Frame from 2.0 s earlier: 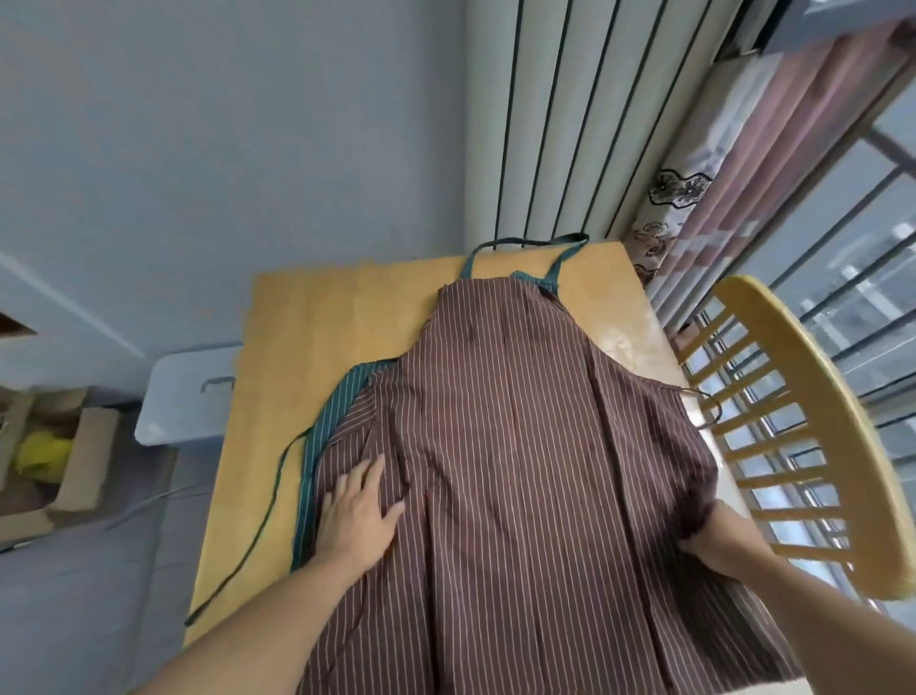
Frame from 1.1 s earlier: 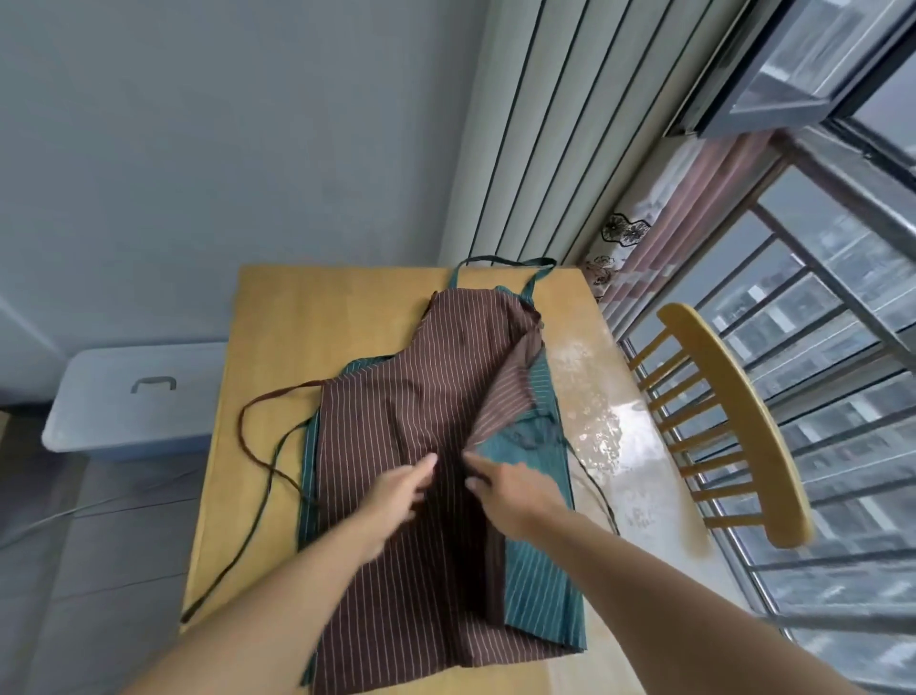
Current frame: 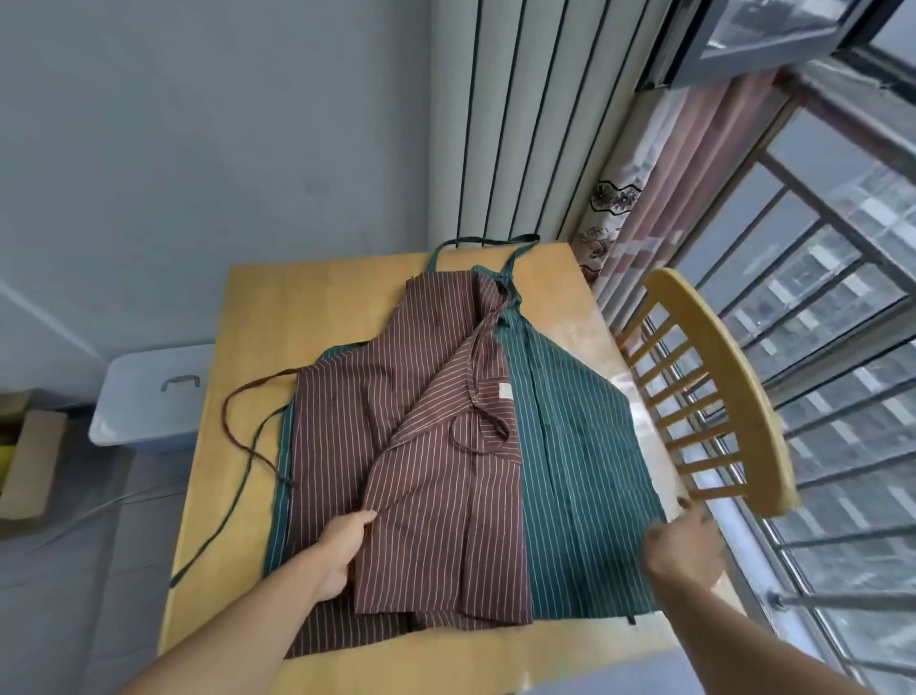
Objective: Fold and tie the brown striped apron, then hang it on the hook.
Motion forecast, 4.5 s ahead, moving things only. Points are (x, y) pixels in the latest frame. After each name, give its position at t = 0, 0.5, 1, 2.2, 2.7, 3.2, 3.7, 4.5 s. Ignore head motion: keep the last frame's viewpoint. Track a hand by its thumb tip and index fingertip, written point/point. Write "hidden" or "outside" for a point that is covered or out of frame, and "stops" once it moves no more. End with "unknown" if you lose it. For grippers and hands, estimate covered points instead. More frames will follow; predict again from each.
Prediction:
brown striped apron: (426, 459) (393, 473) (381, 488) (399, 424) (396, 406) stops
green striped apron: (572, 466) (530, 439) stops
left hand: (372, 512)/(376, 525) (313, 550)/(324, 558) (332, 524)/(323, 511) (366, 383)/(330, 362) (364, 411)/(323, 370) (325, 383)/(318, 390) (325, 393)/(316, 393) (317, 386)/(308, 382)
right hand: (660, 528)/(682, 521) (456, 542)/(514, 535) (426, 491)/(437, 472) (460, 300)/(457, 312) (484, 247)/(479, 238) (456, 256)/(465, 259) (404, 276)/(407, 251) (429, 233)/(449, 236)

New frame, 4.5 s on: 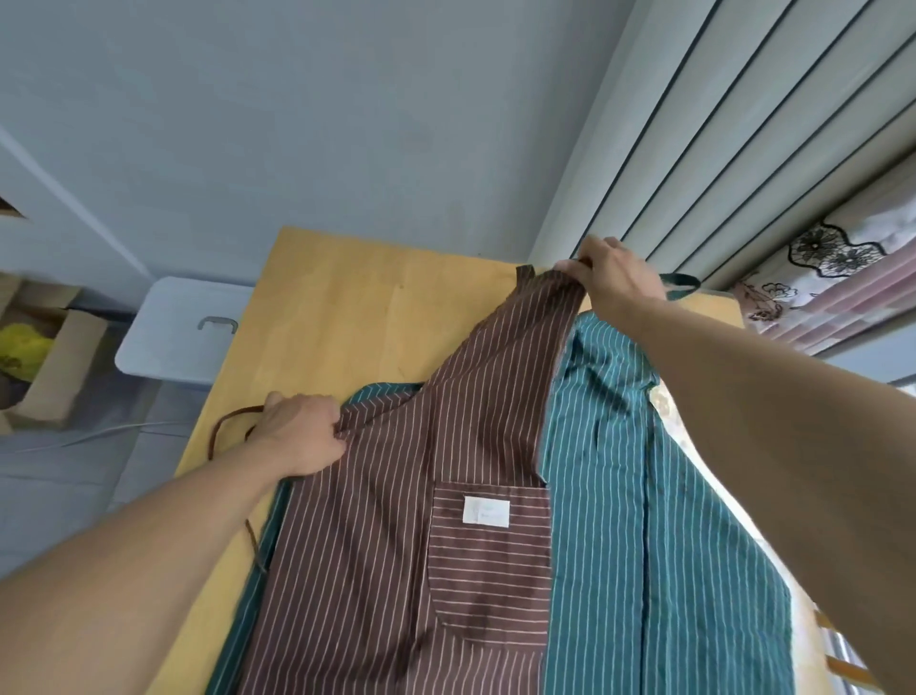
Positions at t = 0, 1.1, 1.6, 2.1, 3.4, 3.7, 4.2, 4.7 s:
brown striped apron: (437, 509) (408, 580) (399, 629) (336, 643) (407, 597) (412, 581) (414, 570) (411, 647)
left hand: (344, 439)/(333, 435) (390, 594)/(401, 510) (355, 690)/(369, 599) (299, 598)/(328, 632) (396, 561)/(389, 549) (418, 549)/(408, 528) (222, 390)/(229, 382) (389, 658)/(352, 612)
right hand: (559, 257)/(585, 267) (501, 561)/(535, 561) outside outside outside (462, 518)/(478, 533) (470, 519)/(471, 522) outside

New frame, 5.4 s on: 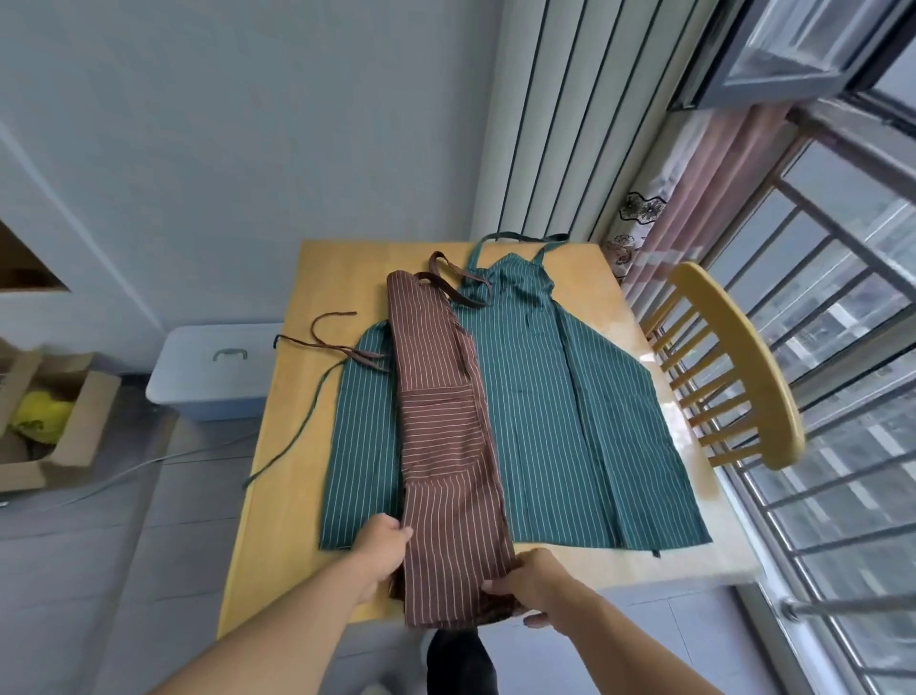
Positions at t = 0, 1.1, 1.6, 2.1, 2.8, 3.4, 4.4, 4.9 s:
brown striped apron: (442, 437) (436, 428) (435, 396) (441, 385) (446, 382) (442, 387) (442, 400) (444, 395)
left hand: (405, 530)/(408, 539) (393, 405)/(385, 408) (416, 304)/(387, 311) (432, 289)/(435, 292) (449, 269)/(439, 275) (427, 275)/(422, 266) (444, 338)/(406, 312) (408, 317)/(396, 309)
right hand: (485, 589)/(501, 584) (484, 439)/(487, 422) (461, 333)/(466, 327) (469, 336)/(481, 336) (456, 288)/(465, 293) (461, 274)/(462, 254) (458, 350)/(466, 340) (481, 328)/(497, 330)

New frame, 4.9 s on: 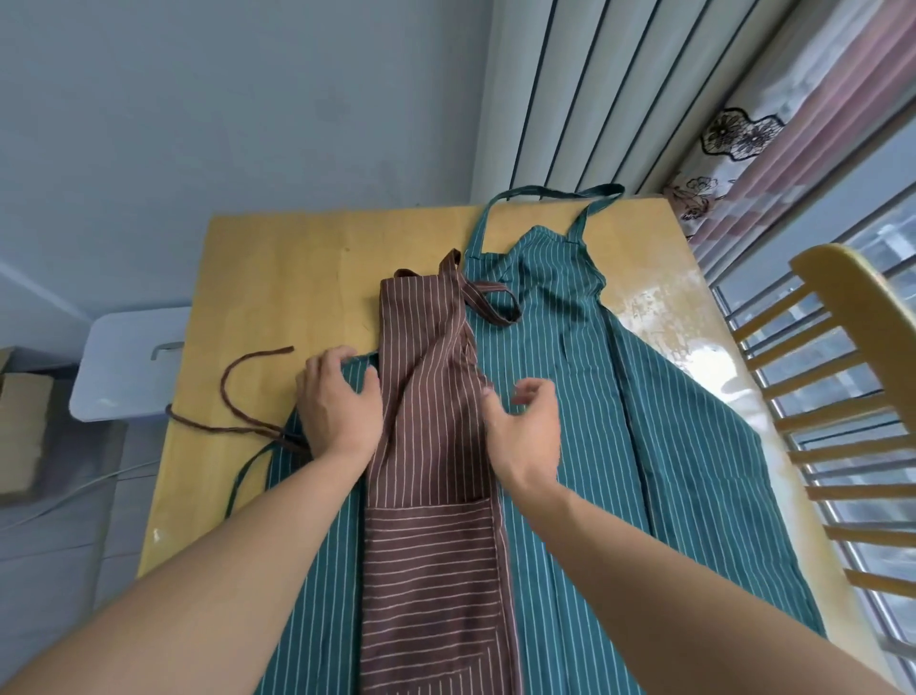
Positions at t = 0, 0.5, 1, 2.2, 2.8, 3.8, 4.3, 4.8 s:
brown striped apron: (432, 509) (441, 548) (442, 619) outside (429, 588) (440, 551) (439, 543) (441, 541)
left hand: (370, 367)/(352, 351) (374, 479)/(301, 440) outside outside (412, 619)/(400, 559) (428, 488)/(418, 463) (412, 450)/(386, 385) (419, 423)/(413, 424)
right hand: (490, 388)/(517, 384) (511, 487)/(539, 456) outside outside (508, 464)/(463, 506) (522, 423)/(490, 474) (475, 428)/(475, 396) (470, 422)/(481, 402)

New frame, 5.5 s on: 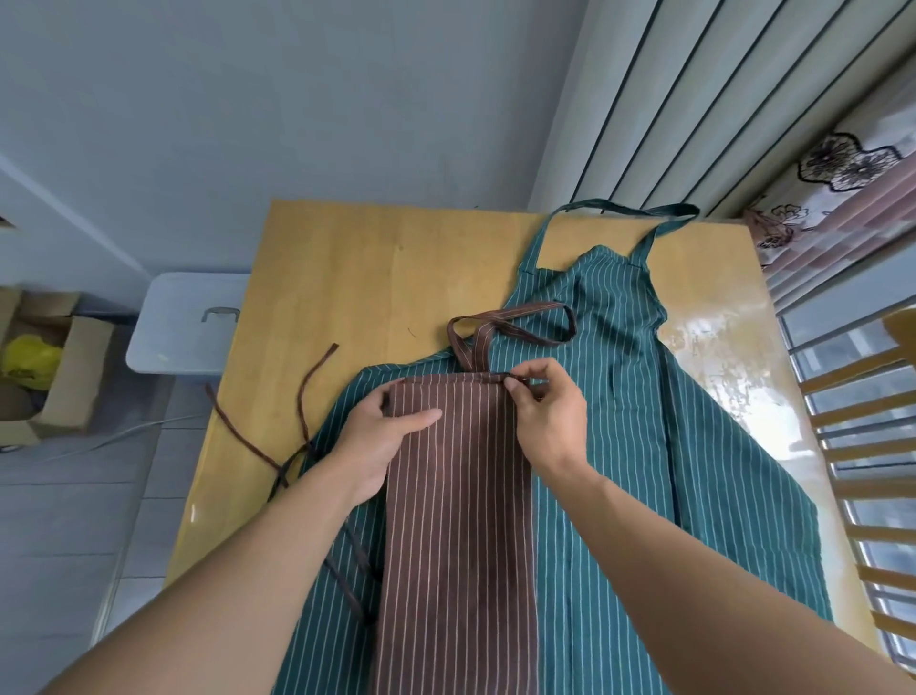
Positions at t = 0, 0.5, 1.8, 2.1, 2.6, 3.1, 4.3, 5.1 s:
brown striped apron: (458, 530) (457, 539) (439, 552) (424, 615) (428, 584) (440, 557) (439, 534) (438, 503)
left hand: (438, 414)/(418, 394) (440, 406)/(410, 411) outside/(442, 605) (378, 632)/(383, 624) (383, 548)/(389, 543) (403, 555)/(387, 514) (398, 568)/(406, 537) (402, 487)/(385, 471)
right hand: (515, 380)/(515, 377) (496, 424)/(504, 388) (502, 652)/(476, 623) (489, 661)/(502, 652) (482, 604)/(489, 584) (502, 541)/(518, 555) (489, 583)/(483, 551) (477, 488)/(501, 497)

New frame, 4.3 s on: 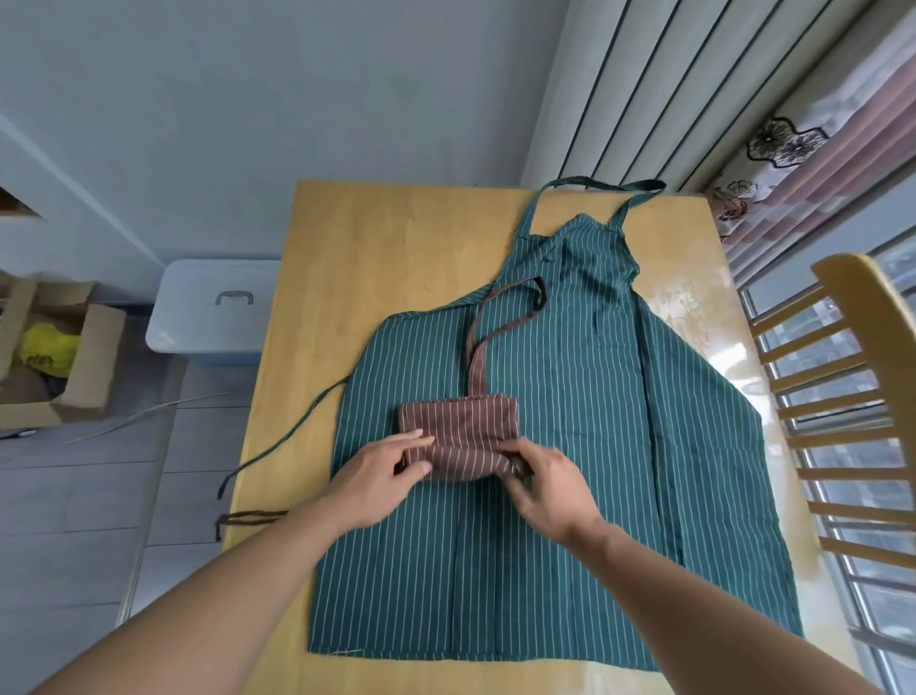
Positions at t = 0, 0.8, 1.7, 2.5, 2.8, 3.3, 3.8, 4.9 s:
brown striped apron: (461, 438) (457, 420) (503, 442) (623, 541) (668, 531) (688, 507) (688, 512) (676, 538)
left hand: (430, 462)/(433, 445) (427, 408)/(411, 399) (493, 438)/(504, 444) (625, 587)/(621, 538) (682, 576)/(669, 523) (713, 567)/(675, 480) (690, 495)/(677, 488) (683, 513)/(629, 439)
right hand: (503, 472)/(497, 450) (490, 405)/(508, 416) (493, 426)/(505, 401) (645, 445)/(654, 459) (693, 437)/(716, 405) (711, 469)/(674, 437) (730, 459)/(727, 411) (689, 445)/(717, 430)

